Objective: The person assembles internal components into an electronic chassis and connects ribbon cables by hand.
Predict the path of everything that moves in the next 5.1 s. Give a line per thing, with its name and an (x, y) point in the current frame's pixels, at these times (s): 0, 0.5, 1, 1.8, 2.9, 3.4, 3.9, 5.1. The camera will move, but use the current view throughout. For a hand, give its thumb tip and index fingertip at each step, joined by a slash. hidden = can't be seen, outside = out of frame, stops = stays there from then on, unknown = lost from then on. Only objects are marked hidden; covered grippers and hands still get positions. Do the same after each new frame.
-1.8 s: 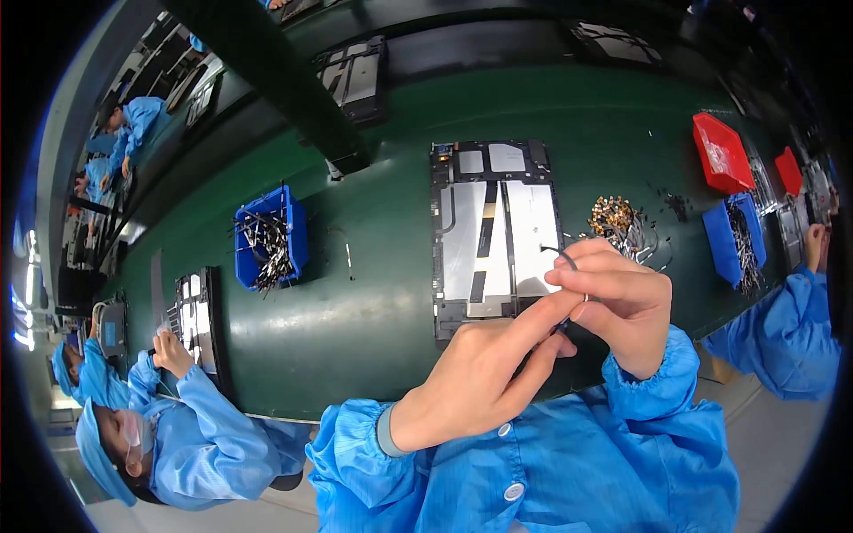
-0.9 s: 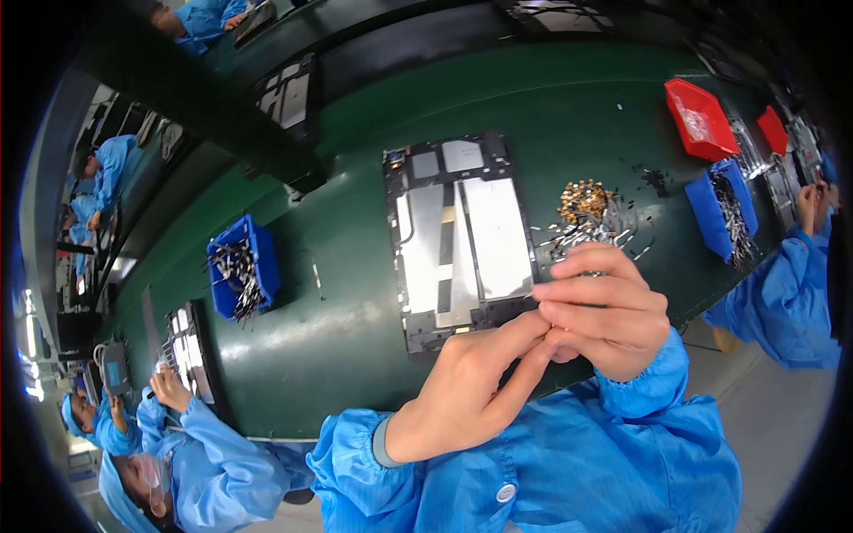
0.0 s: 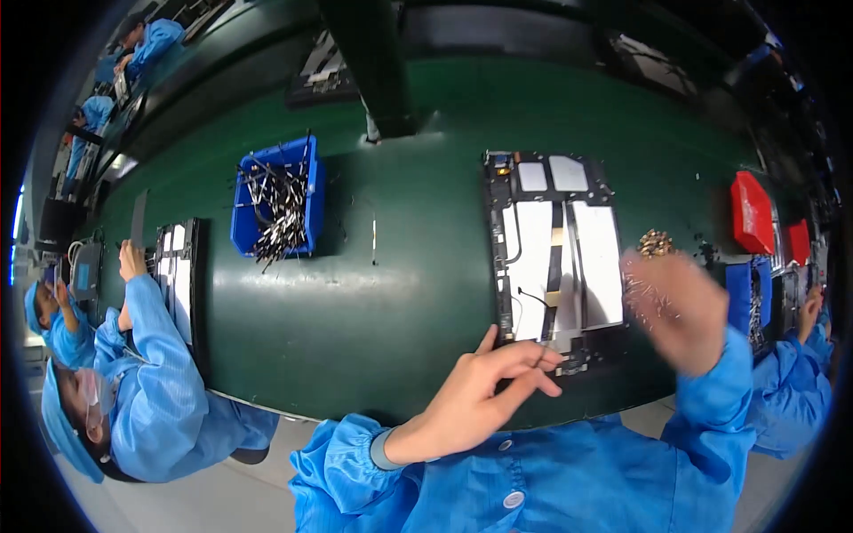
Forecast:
black tablet chassis with silver panels: (556, 260) (556, 260) (556, 260) (556, 260) (556, 260) (556, 260) (556, 260) (621, 224)
thin black ribbon cable: (546, 309) (538, 265) (532, 263) (528, 256) (528, 254) (521, 251) (515, 247) (579, 229)
left hand: (535, 370)/(551, 360) (495, 347)/(487, 309) (511, 322)/(500, 288) (569, 342)/(542, 295) (565, 317)/(530, 293) (556, 315)/(521, 293) (551, 308)/(518, 291) (526, 287)/(516, 232)
right hand: (650, 288)/(639, 257) (541, 251)/(528, 238) (537, 250)/(525, 235) (536, 250)/(528, 229) (537, 230)/(531, 219) (532, 231)/(527, 221) (526, 234)/(519, 200) (703, 277)/(732, 199)

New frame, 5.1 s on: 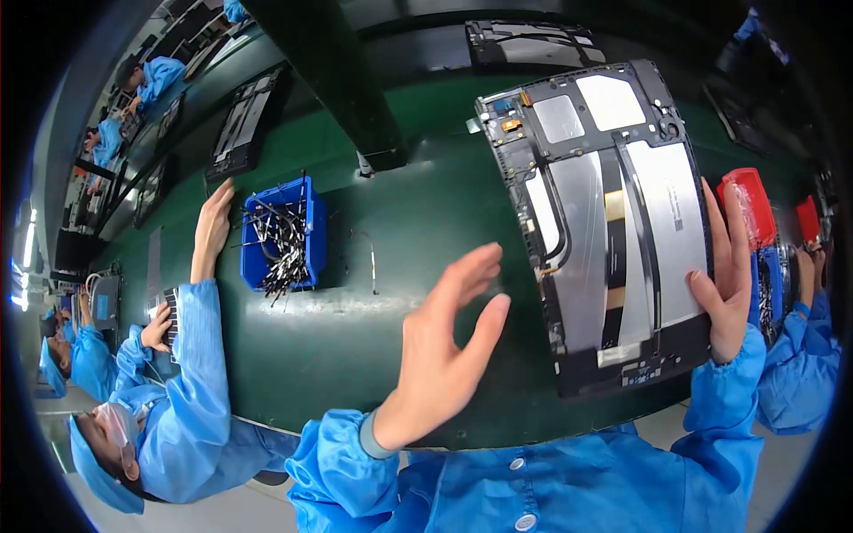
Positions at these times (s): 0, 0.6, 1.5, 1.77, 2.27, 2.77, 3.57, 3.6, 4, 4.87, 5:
black tablet chassis with silver panels: (606, 229) (641, 242) (648, 55) (641, 61) stops
black tablet chassis with silver panels: (533, 47) (533, 47) (506, 44) (526, 46) (544, 253) (529, 265) stops
thin black ribbon cable: (565, 240) (588, 236) hidden hidden hidden hidden hidden hidden hidden hidden hidden
thin black ribbon cable: (373, 261) (373, 261) hidden hidden hidden (488, 269) (677, 374) (671, 364) (677, 348) (629, 366) (612, 350)
left hand: (508, 303)/(496, 250) (559, 280)/(552, 244) (457, 62)/(426, 52) (505, 93)/(466, 81) (371, 241)/(367, 231) (466, 258)/(451, 200) (638, 403)/(660, 367) (636, 399)/(658, 364) (638, 394)/(663, 361) (598, 401)/(620, 373) (582, 396)/(601, 367)
right hand: (697, 274)/(723, 186) (716, 285)/(737, 199) (607, 52)/(606, 28) (589, 45)/(585, 14) (543, 161)/(506, 133) (615, 330)/(591, 306) (671, 381)/(680, 356) (681, 367)/(692, 345) (660, 375)/(676, 352) (772, 206)/(774, 199) (765, 209)/(765, 203)

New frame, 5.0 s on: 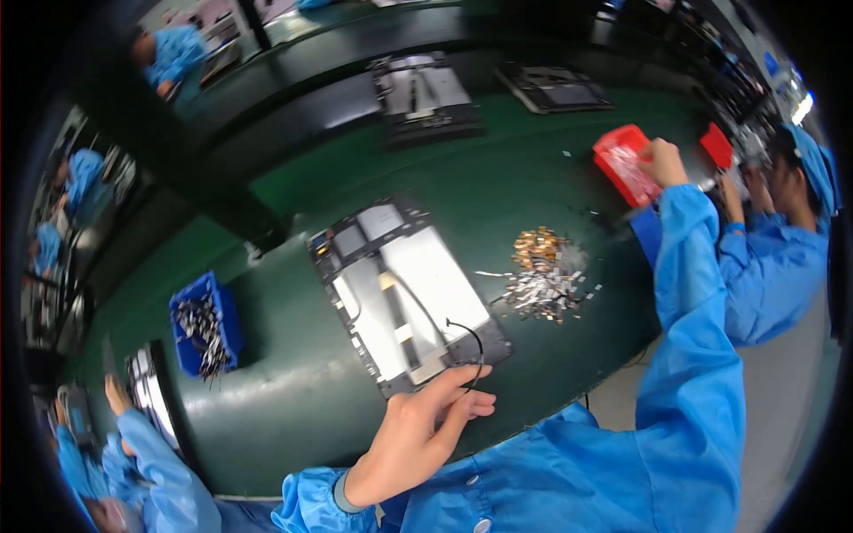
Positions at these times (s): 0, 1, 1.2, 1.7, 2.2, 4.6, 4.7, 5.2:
thin black ribbon cable: (480, 349) (369, 304) (368, 306) (364, 307) (367, 307) hidden hidden hidden
left hand: (468, 397)/(481, 367) (352, 371)/(346, 340) (353, 367)/(348, 341) (351, 361)/(352, 339) (386, 353)/(375, 334) (537, 345)/(549, 291) (523, 348)/(533, 293) (549, 340)/(537, 296)
right hand: (648, 159)/(647, 152) (375, 313)/(356, 290) (375, 316)/(352, 292) (371, 294)/(358, 286) (374, 292)/(365, 288) (654, 204)/(635, 183) (633, 251)/(620, 235) (586, 277)/(580, 258)

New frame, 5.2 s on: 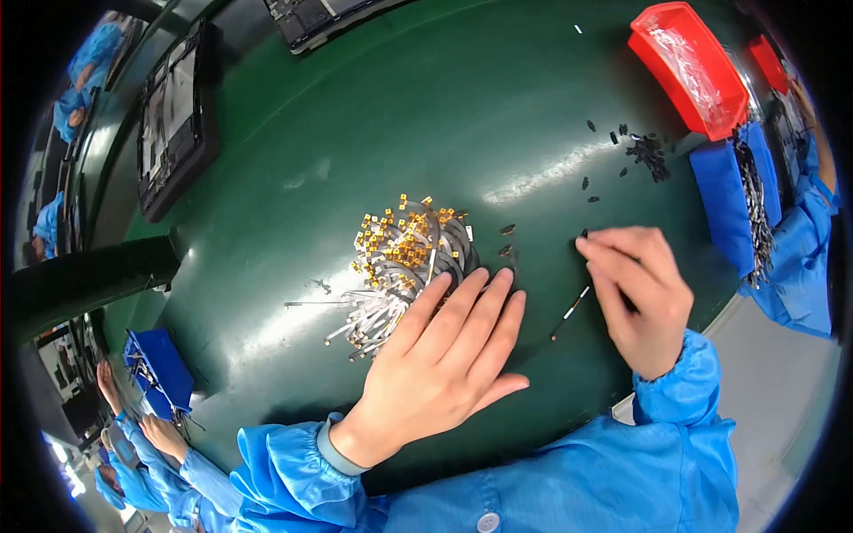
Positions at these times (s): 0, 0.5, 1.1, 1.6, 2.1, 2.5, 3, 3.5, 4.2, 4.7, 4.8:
left hand: (522, 382)/(511, 302) (547, 357)/(520, 272) (565, 335)/(543, 254) (581, 339)/(541, 255) (586, 348)/(552, 257) (574, 350)/(542, 264) (571, 346)/(535, 261) (562, 352)/(528, 265) (553, 347)/(519, 274) (540, 352)/(510, 276) (532, 354)/(505, 274)
right hand: (606, 260)/(598, 232) (620, 205)/(617, 188) (578, 187)/(565, 167) (566, 196)/(554, 172) (638, 174)/(631, 153) (620, 202)/(608, 177) (604, 195)/(605, 176) (608, 183)/(608, 170) (544, 227)/(519, 198) (561, 219)/(520, 193) (595, 214)/(558, 182)

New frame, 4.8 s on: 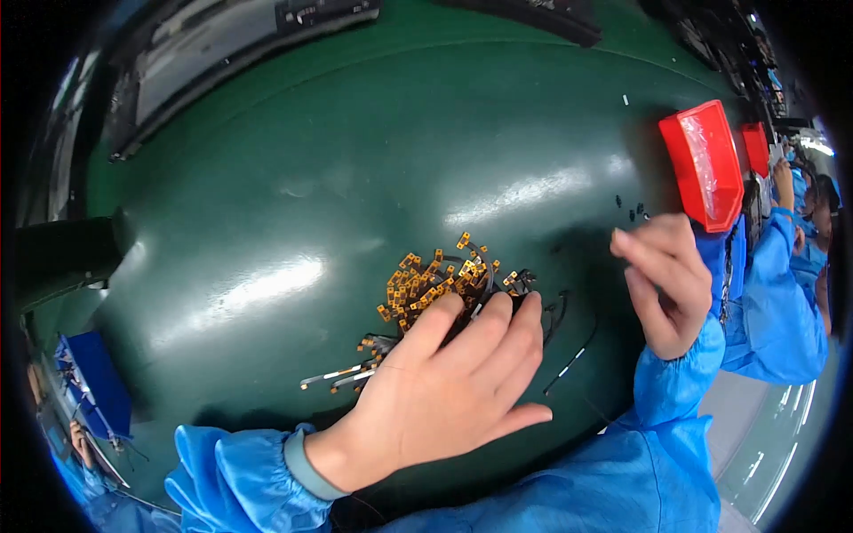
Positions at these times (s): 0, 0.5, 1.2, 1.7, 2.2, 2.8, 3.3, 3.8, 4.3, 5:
black tablet chassis with silver panels: (220, 60) (220, 60) (220, 60) (212, 65) outside (242, 425) (260, 444) stops
thin black ribbon cable: (582, 350) (582, 350) hidden hidden hidden (489, 480) outside (470, 528) (437, 519) (390, 502)
left hand: (534, 405)/(518, 333) (242, 161)/(225, 126) outside (108, 93)/(86, 138) unknown
right hand: (605, 288)/(587, 259) (602, 334)/(607, 325) outside outside unknown

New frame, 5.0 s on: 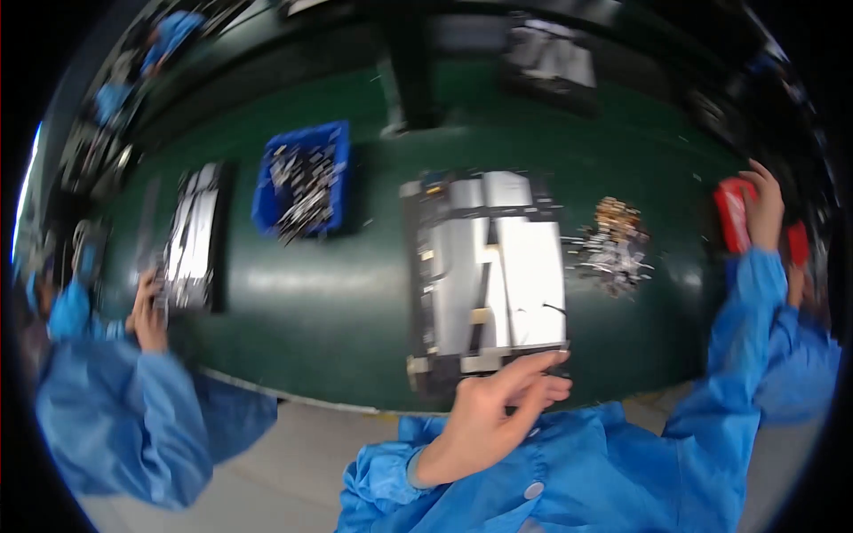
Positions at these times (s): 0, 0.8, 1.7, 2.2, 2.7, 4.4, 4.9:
black tablet chassis with silver panels: (489, 277) (489, 277) (489, 277) (489, 277) (489, 277) (489, 277) (472, 291)
thin black ribbon cable: (562, 326) (477, 320) (440, 293) (434, 288) (438, 287) (439, 280) (438, 288)
left hand: (535, 379)/(546, 346) (456, 381)/(458, 345) (401, 334)/(410, 309) (396, 331)/(408, 307) (411, 361)/(421, 345) (425, 325)/(435, 320) (424, 365)/(393, 321)
right hand: (734, 184)/(732, 168) (469, 323)/(451, 306) (459, 285)/(442, 280) (448, 286)/(435, 268) (451, 278)/(442, 265) (458, 282)/(439, 260) (524, 366)/(524, 314)

